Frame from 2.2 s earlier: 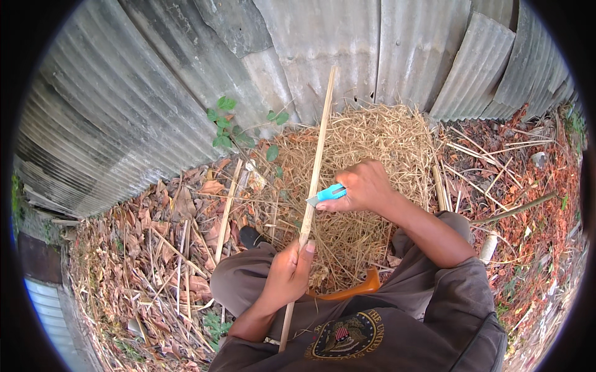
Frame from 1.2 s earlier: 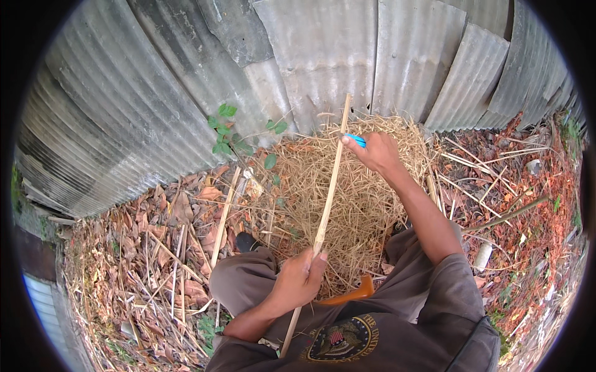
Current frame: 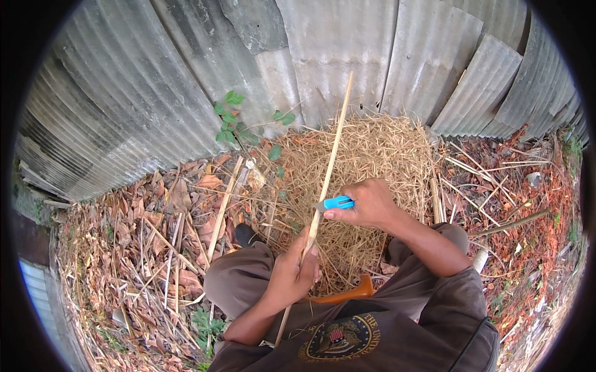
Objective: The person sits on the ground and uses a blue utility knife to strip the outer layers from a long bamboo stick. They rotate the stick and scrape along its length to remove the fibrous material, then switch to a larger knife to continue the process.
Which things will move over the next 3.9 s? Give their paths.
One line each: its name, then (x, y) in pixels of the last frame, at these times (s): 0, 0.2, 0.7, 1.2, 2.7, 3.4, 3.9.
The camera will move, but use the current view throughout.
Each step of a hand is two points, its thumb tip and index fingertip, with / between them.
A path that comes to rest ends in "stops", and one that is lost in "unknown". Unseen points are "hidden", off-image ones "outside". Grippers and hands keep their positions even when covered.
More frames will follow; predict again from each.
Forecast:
long bamboo strip: (316, 221) (318, 217) (318, 226) (318, 227) (318, 223) (329, 231) (316, 222)
blue utility knife: (339, 203) (348, 174) (341, 198) (341, 197) (347, 187) (373, 143) (345, 177)
left hand: (313, 251)/(311, 232) (315, 247)/(310, 225) (315, 257)/(314, 233) (316, 260)/(315, 236) (308, 244)/(320, 227) (318, 256)/(330, 241) (312, 247)/(322, 233)
right hand: (327, 214)/(356, 204) (332, 189)/(360, 185) (329, 208)/(359, 206) (333, 197)/(361, 195) (330, 202)/(357, 199) (355, 150)/(376, 165) (332, 193)/(360, 188)

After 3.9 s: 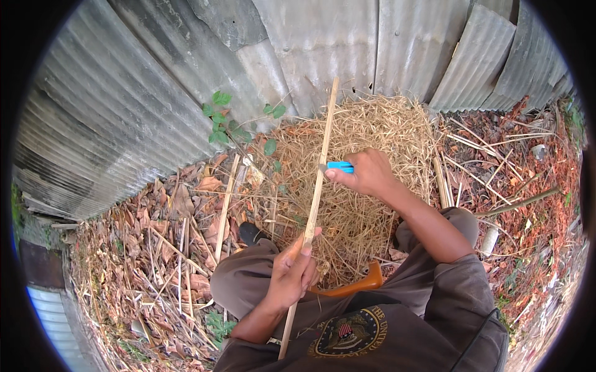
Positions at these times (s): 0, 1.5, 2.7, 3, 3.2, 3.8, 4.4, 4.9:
long bamboo strip: (312, 219) (322, 187) (331, 220) (325, 221) (322, 223) (315, 221) (330, 223) (360, 234)
blue utility knife: (340, 167) (353, 143) (370, 117) (357, 134) (354, 128) (395, 115) (355, 155) (401, 95)
left hand: (309, 247)/(320, 230) (324, 212)/(320, 185) (331, 257)/(330, 226) (329, 262)/(327, 230) (323, 266)/(320, 234) (312, 255)/(314, 228) (332, 254)/(325, 224) (351, 287)/(346, 252)
right hand: (327, 186)/(357, 177) (338, 162)/(365, 157) (333, 162)/(360, 166) (349, 134)/(375, 143) (351, 120)/(374, 135) (377, 109)/(394, 133) (341, 169)/(369, 168) (361, 129)/(380, 147)

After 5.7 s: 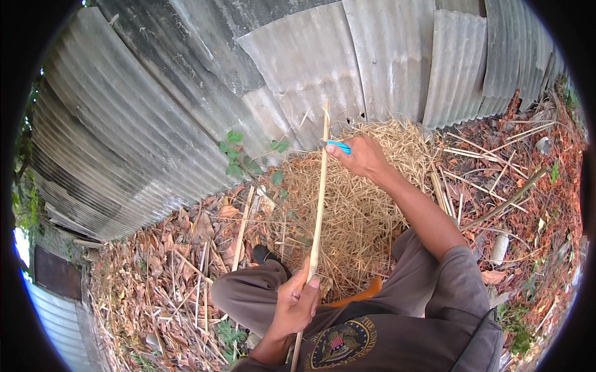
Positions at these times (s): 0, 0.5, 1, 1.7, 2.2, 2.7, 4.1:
long bamboo strip: (317, 238) (325, 258) (303, 253) (307, 252) (328, 254) (263, 170) (305, 202)
blue utility knife: (340, 147) (389, 116) (326, 200) (326, 196) (341, 165) (354, 136) (329, 135)
left hand: (318, 280)/(316, 254) (312, 307)/(319, 284) (296, 279)/(308, 258) (303, 281)/(314, 260) (314, 294)/(329, 275) (266, 182)/(270, 170) (299, 239)/(283, 212)
right hand: (331, 140)/(358, 153) (366, 110)/(383, 134) (314, 218)/(343, 207) (316, 201)/(344, 198) (389, 98)/(398, 124) (342, 135)/(363, 152) (315, 130)/(313, 150)

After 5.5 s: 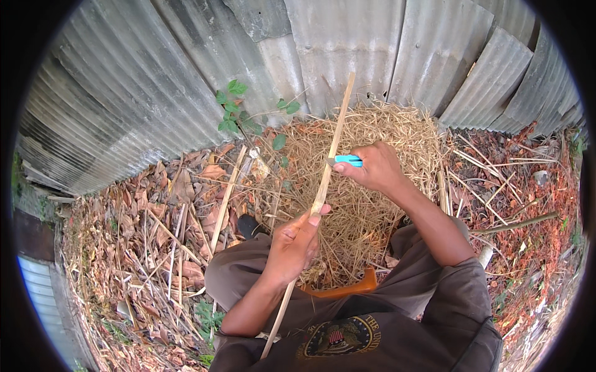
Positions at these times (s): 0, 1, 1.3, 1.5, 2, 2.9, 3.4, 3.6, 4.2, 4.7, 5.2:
long bamboo strip: (318, 205) (334, 223) (335, 224) (331, 220) (347, 235) (331, 225) (326, 222) (333, 227) (334, 222) (336, 225) (349, 229)
blue utility knife: (348, 161) (375, 130) (375, 141) (363, 161) (411, 110) (370, 150) (355, 166) (369, 142) (364, 157) (375, 160) (397, 126)
left hand: (314, 217)/(326, 209) (332, 241)/(338, 224) (331, 249)/(337, 230) (330, 248)/(337, 231) (337, 264)/(345, 244) (322, 237)/(333, 250) (328, 239)/(336, 250) (330, 245)/(337, 255) (329, 255)/(339, 266) (325, 244)/(337, 257) (334, 261)/(342, 272)
right hand: (330, 181)/(358, 176) (356, 139)/(379, 149) (356, 154)/(382, 160) (353, 161)/(379, 165) (394, 107)/(408, 130) (349, 164)/(377, 168) (344, 163)/(369, 164) (353, 147)/(376, 157) (355, 161)/(377, 166) (354, 175)/(379, 170) (362, 160)/(382, 163)

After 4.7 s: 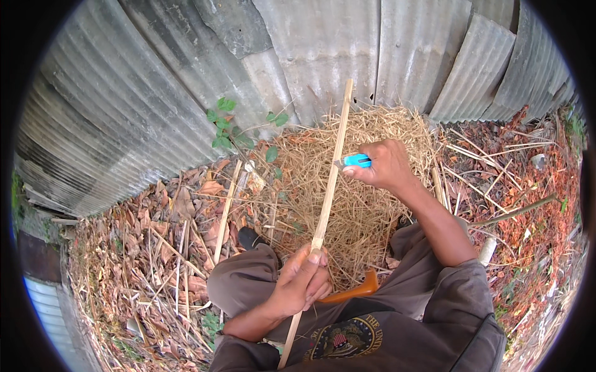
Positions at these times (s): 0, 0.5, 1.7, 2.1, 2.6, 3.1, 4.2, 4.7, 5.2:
long bamboo strip: (321, 229) (334, 232) (315, 212) (330, 212) (323, 217) (335, 229) (412, 260) (304, 217) (334, 223)
blue utility knife: (358, 162) (377, 126) (407, 113) (367, 154) (348, 186) (379, 112) (421, 102) (386, 117) (397, 111)
left hand: (311, 247)/(325, 259) (322, 263)/(331, 274) (310, 235)/(325, 237) (322, 236)/(336, 242) (317, 239)/(330, 247) (325, 252)/(335, 261) (336, 305)/(340, 309) (298, 240)/(310, 248) (318, 261)/(327, 270)
right hand: (336, 179)/(364, 172) (344, 164)/(367, 165) (395, 108)/(411, 131) (344, 179)/(373, 170) (335, 188)/(365, 177) (343, 151)/(368, 152) (408, 90)/(422, 117) (365, 118)/(380, 132) (385, 110)/(400, 124)

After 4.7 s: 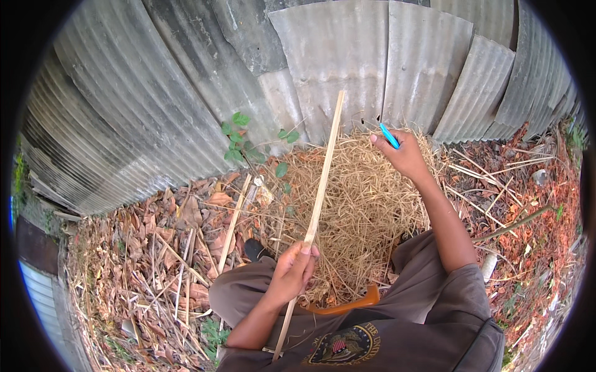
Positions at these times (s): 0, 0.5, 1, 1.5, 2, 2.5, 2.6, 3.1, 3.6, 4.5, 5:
long bamboo strip: (313, 226) (341, 232) (332, 248) (184, 101) (338, 155) (376, 151) (382, 150) (340, 133) (333, 136) (351, 146) (364, 143)
blue utility knife: (390, 138) (400, 131) (412, 131) (375, 142) (396, 130) (427, 118) (424, 118) (343, 193) (339, 190) (365, 144) (375, 138)
left hand: (307, 247)/(317, 255) (325, 266)/(332, 276) (315, 284)/(324, 292) (202, 98)/(207, 96) (366, 147)/(364, 137) (313, 226)/(306, 224) (318, 229)/(314, 239) (314, 226)/(315, 228) (318, 230)/(322, 236) (333, 231)/(331, 237) (342, 226)/(339, 228)
right hand: (371, 138)/(385, 152) (389, 130)/(403, 144) (400, 115)/(410, 145) (363, 136)/(372, 160) (380, 119)/(380, 136) (416, 105)/(418, 125) (410, 106)/(412, 126) (329, 207)/(357, 193) (326, 204)/(355, 193) (352, 154)/(376, 146) (363, 145)/(384, 141)

